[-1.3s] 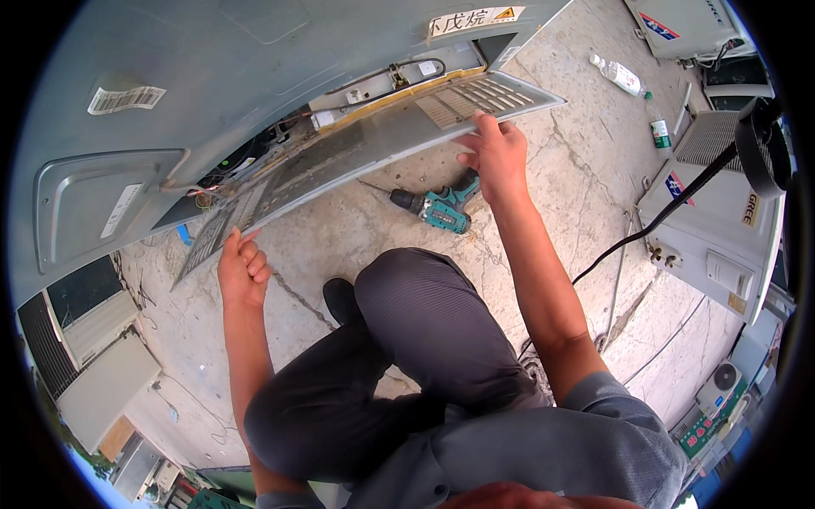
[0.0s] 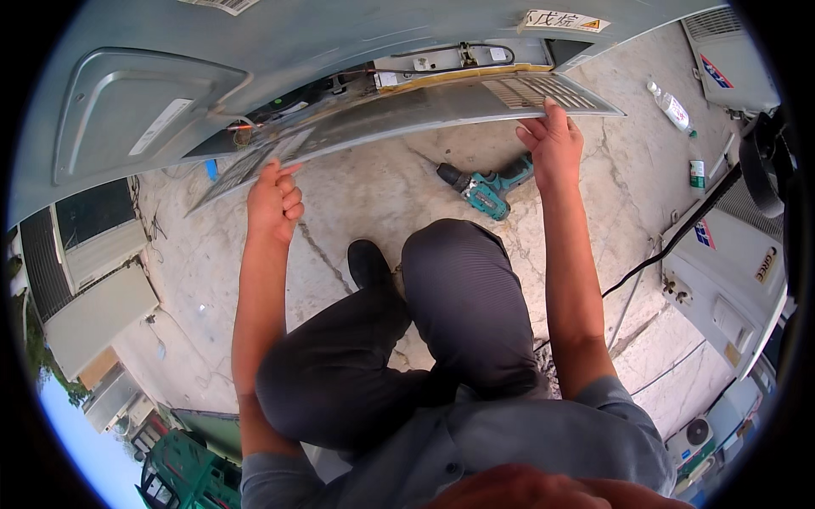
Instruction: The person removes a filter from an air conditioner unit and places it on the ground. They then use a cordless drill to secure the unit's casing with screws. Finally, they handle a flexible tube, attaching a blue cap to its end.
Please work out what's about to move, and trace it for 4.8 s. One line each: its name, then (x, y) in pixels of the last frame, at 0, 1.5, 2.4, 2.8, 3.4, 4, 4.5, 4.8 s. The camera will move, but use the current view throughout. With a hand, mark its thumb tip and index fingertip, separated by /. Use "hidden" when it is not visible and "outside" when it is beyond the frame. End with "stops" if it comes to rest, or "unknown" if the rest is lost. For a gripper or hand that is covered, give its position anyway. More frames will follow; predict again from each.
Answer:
long vented metal cover panel: (388, 121) (364, 113) (362, 121) (359, 122) (358, 122) (358, 120) (362, 120) (354, 120)
gray power cord: (224, 116) (224, 116) (224, 116) (224, 116) (253, 117) (199, 166) (240, 189) (245, 184)
left hand: (275, 158)/(297, 166) (280, 145)/(305, 152) (233, 201)/(236, 193) (245, 148)/(233, 155) (268, 141)/(260, 135) (174, 198)/(169, 205) (211, 185)/(233, 200) (219, 180)/(233, 177)
right hand: (549, 100)/(539, 107) (458, 91)/(444, 96) (470, 106)/(457, 105) stops

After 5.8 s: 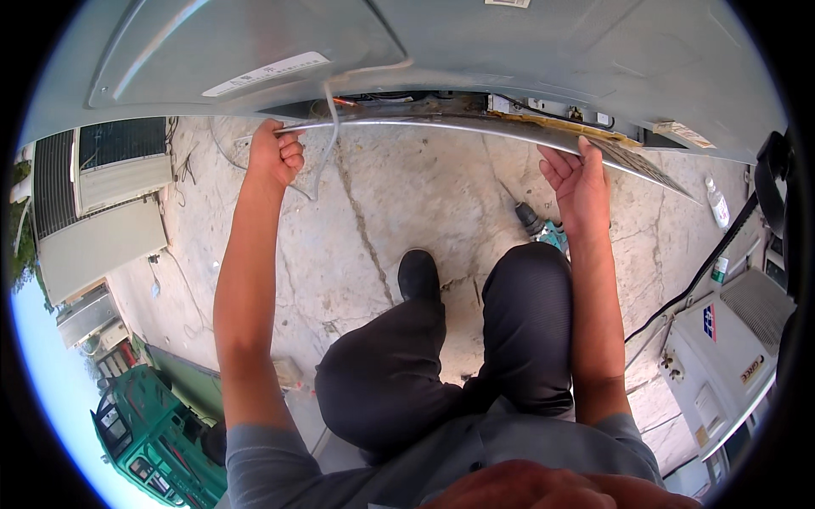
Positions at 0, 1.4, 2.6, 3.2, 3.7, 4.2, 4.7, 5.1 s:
long vented metal cover panel: (465, 125) (505, 104) (547, 107) (545, 105) (503, 104) (504, 101) (534, 99) (491, 82)
left hand: (281, 121)/(300, 126) (496, 121)/(484, 129) (455, 74)/(472, 87) (434, 71)/(448, 85) (447, 71)/(468, 92) (452, 63)/(474, 86) (435, 59)/(450, 80) (422, 53)/(433, 72)
right hand: (584, 138)/(562, 136) (566, 91)/(542, 113) (675, 150)/(679, 144) (674, 145)/(677, 141) (677, 143)/(684, 146) (682, 147)/(687, 152) (677, 142)/(681, 152) (567, 238)/(569, 225)

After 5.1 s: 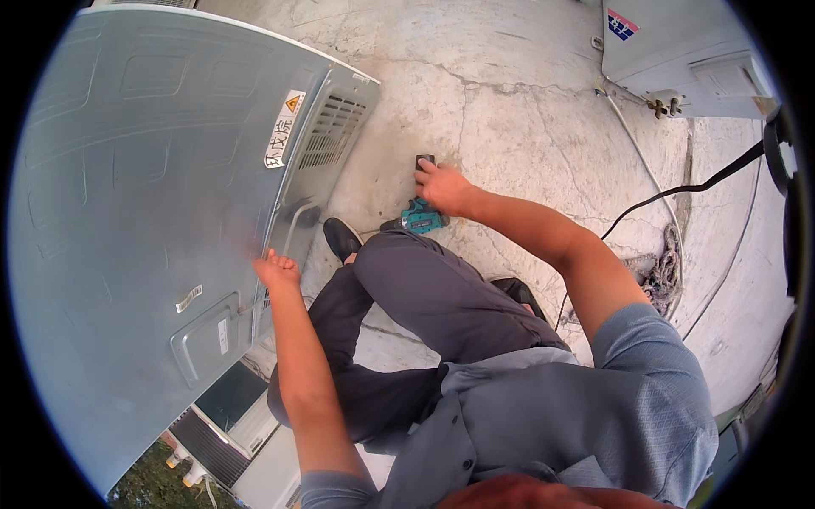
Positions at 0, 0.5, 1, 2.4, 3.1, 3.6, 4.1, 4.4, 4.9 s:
teal cordless drill: (422, 216) (426, 224) (435, 186) (456, 185) (465, 177) (469, 166) (466, 150) (469, 161) (472, 165)
handful of small screws: hidden hidden hidden (362, 171) (358, 144) (360, 137) (359, 129) (365, 144) (368, 145)
left hand: (257, 254)/(270, 251) (265, 225)/(263, 240) (266, 223)/(265, 236) (347, 170)/(361, 148) (346, 118)/(354, 120) (349, 113)/(357, 113) (346, 105)/(354, 104) (351, 123)/(360, 121) (354, 124)/(363, 124)
right hand: (432, 197)/(424, 188) (437, 214)/(426, 207) (441, 211)/(440, 190) (451, 207)/(447, 203) (457, 204)/(450, 196) (455, 191)/(446, 186) (451, 171)/(444, 170) (457, 179)/(453, 171) (461, 186)/(450, 186)

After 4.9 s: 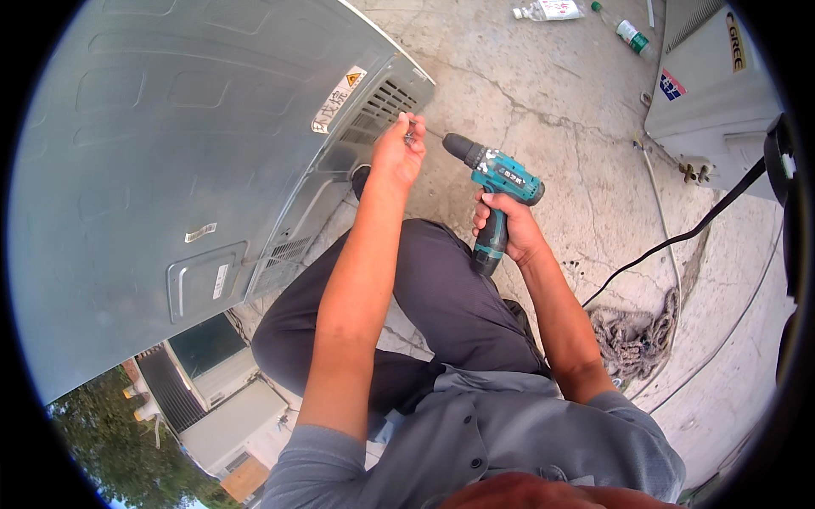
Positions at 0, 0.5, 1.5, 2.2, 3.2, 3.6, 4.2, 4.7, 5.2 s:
teal cordless drill: (503, 178) (498, 167) (492, 126) (489, 124) (468, 131) (469, 129) (477, 128) (472, 127) (488, 146)
left hand: (402, 114)/(410, 116) (393, 100)/(410, 108) (316, 158)/(331, 154) (318, 159)/(332, 156) (319, 163)/(328, 160) (321, 162)/(330, 161) (308, 173)/(318, 169) (311, 173)/(320, 168) (337, 184)/(339, 173)
right hand: (488, 196)/(477, 195) (482, 186)/(471, 181) (474, 143)/(463, 140) (472, 140)/(461, 139) (468, 143)/(454, 142) (465, 143)/(453, 142) (457, 146)/(453, 140) (451, 145)/(449, 142) (465, 163)/(465, 152)

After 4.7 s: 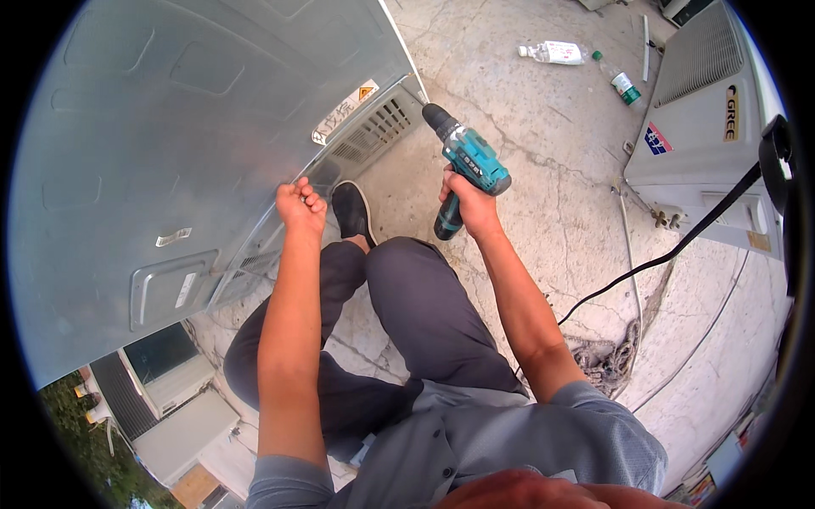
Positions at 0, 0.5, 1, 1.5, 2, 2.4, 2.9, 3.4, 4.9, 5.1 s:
teal cordless drill: (471, 160) (484, 181) (420, 244) (346, 312) (288, 367) (292, 367) (279, 380) (273, 374) (261, 352) (257, 352)
handful of small screws: hidden hidden (291, 276) (259, 320) (229, 345) (241, 342) (230, 339) (236, 335) hidden hidden
left hand: (294, 184)/(303, 180) (319, 199)/(322, 187) (277, 254)/(290, 249) (238, 303)/(247, 297) (214, 332)/(219, 324) (226, 327)/(231, 325) (208, 329)/(214, 327) (218, 327)/(221, 325) (218, 303)/(221, 299) (216, 302)/(219, 298)
right hand: (448, 176)/(446, 172) (460, 195)/(459, 184) (409, 267)/(412, 256) (351, 332)/(341, 312) (309, 387)/(286, 364) (311, 372)/(286, 349) (294, 379)/(270, 365) (283, 377)/(264, 362) (276, 359)/(267, 342) (271, 359)/(263, 344)

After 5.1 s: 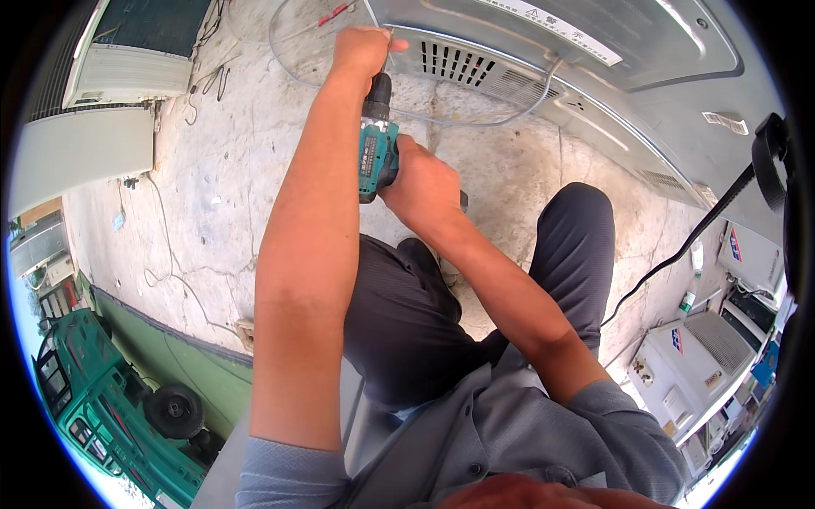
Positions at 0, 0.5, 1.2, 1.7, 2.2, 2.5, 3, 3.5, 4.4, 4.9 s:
teal cordless drill: (376, 153) (369, 152) (380, 163) (381, 165) (399, 168) (394, 166) (390, 158) (385, 149) (383, 152) (373, 147)
left hand: (389, 35)/(395, 37) (381, 31)/(382, 28) (385, 30)/(381, 33) (391, 31)/(388, 31) (392, 27)/(390, 30) (388, 28)/(384, 32) (385, 30)/(381, 32) (387, 27)/(382, 27) (365, 32)/(364, 34) (362, 48)/(364, 51)
right hand: (392, 185)/(404, 156) (391, 183)/(400, 150) (408, 189)/(414, 161) (415, 191)/(419, 161) (430, 194)/(433, 162) (427, 189)/(428, 158) (415, 185)/(420, 150) (403, 179)/(417, 154) (417, 171)/(419, 153) (408, 171)/(410, 153)

